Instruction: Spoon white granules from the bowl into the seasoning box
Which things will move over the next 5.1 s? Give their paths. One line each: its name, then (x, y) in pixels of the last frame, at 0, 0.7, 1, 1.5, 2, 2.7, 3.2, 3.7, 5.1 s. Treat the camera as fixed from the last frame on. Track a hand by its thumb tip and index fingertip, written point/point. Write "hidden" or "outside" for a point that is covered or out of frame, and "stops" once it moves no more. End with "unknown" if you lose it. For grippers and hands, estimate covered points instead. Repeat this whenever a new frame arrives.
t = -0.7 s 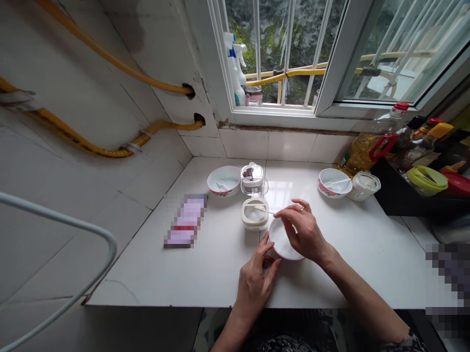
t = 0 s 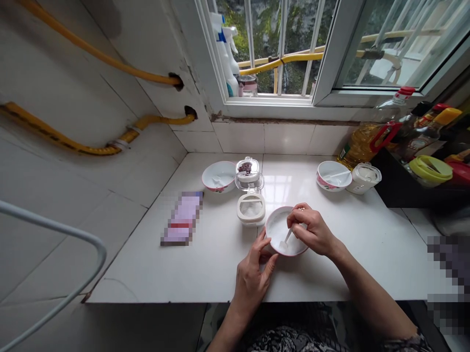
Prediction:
small white plastic spoon: (289, 233) (290, 220) (273, 202) (288, 216) (285, 233) (289, 221) (260, 208) (283, 229) (261, 210)
right hand: (296, 225)/(292, 233) (301, 208)/(298, 211) (291, 201)/(288, 201) (300, 211)/(294, 218) (290, 226)/(287, 233) (300, 209)/(297, 211) (279, 213)/(268, 216) (289, 226)/(284, 233) (279, 214)/(268, 217)

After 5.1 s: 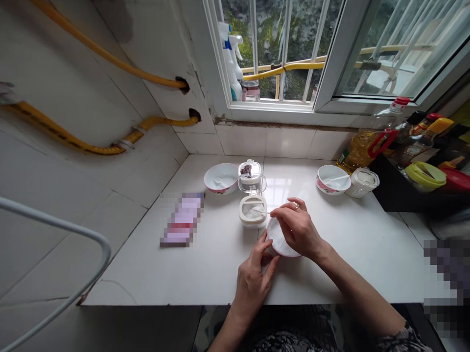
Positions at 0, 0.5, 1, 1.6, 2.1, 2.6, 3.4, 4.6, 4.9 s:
small white plastic spoon: (264, 212) (287, 233) (288, 230) (279, 207) (274, 210) (307, 232) (303, 227) (301, 222) (287, 211)
right hand: (281, 216)/(271, 219) (293, 224)/(289, 231) (298, 219)/(294, 224) (294, 203)/(291, 203) (291, 212)/(283, 215) (312, 225)/(310, 232) (312, 215)/(308, 221) (311, 210)/(307, 214) (301, 204)/(299, 205)

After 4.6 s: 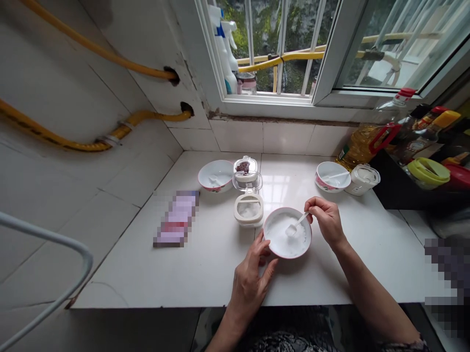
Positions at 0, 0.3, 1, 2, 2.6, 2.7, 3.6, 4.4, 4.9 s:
small white plastic spoon: (299, 221) (284, 210) (293, 230) (296, 224) (260, 210) (259, 210) (291, 233) stops
right hand: (310, 209)/(305, 212) (299, 203)/(296, 204) (306, 217)/(301, 227) (306, 211)/(302, 216) (277, 213)/(268, 215) (278, 215)/(267, 218) (302, 220)/(297, 227) (301, 221)/(297, 229) (296, 223)/(292, 232)

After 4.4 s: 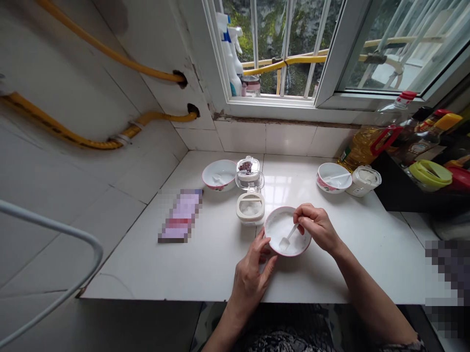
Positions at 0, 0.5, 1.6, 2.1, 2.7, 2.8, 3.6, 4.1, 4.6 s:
small white plastic spoon: (291, 233) (288, 231) (264, 204) (293, 220) (293, 224) (293, 222) (293, 222) (272, 202) (286, 217)
right hand: (301, 220)/(297, 228) (296, 222)/(292, 230) (279, 207)/(273, 208) (304, 215)/(299, 220) (305, 211)/(301, 216) (304, 212)/(300, 216) (303, 211)/(300, 215) (287, 202)/(285, 202) (299, 210)/(294, 218)

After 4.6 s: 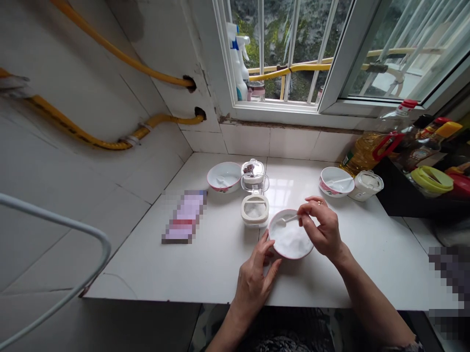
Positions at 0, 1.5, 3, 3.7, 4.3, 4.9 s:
small white plastic spoon: (291, 219) (267, 207) (288, 217) (289, 218) (286, 232) (289, 230)
right hand: (303, 213)/(299, 220) (286, 213)/(275, 216) (301, 208)/(299, 211) (301, 213)/(297, 219) (296, 227)/(291, 233) (301, 217)/(298, 222)

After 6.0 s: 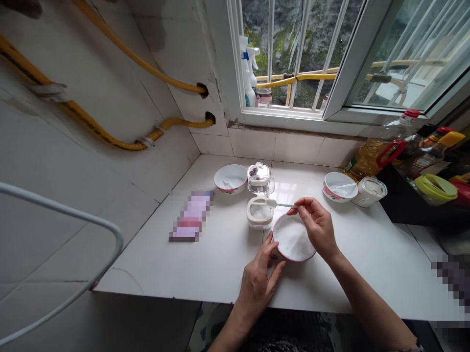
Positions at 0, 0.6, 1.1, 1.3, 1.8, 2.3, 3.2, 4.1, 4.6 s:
small white plastic spoon: (281, 204) (294, 233) (296, 235) (297, 233) (280, 207) (299, 217) (301, 233) (280, 211) (290, 238)
right hand: (297, 206)/(295, 206) (305, 225)/(302, 233) (306, 223)/(302, 230) (308, 219)/(304, 223) (295, 208)/(292, 207) (313, 213)/(308, 219) (310, 219)/(307, 224) (296, 215)/(288, 218) (297, 228)/(293, 235)

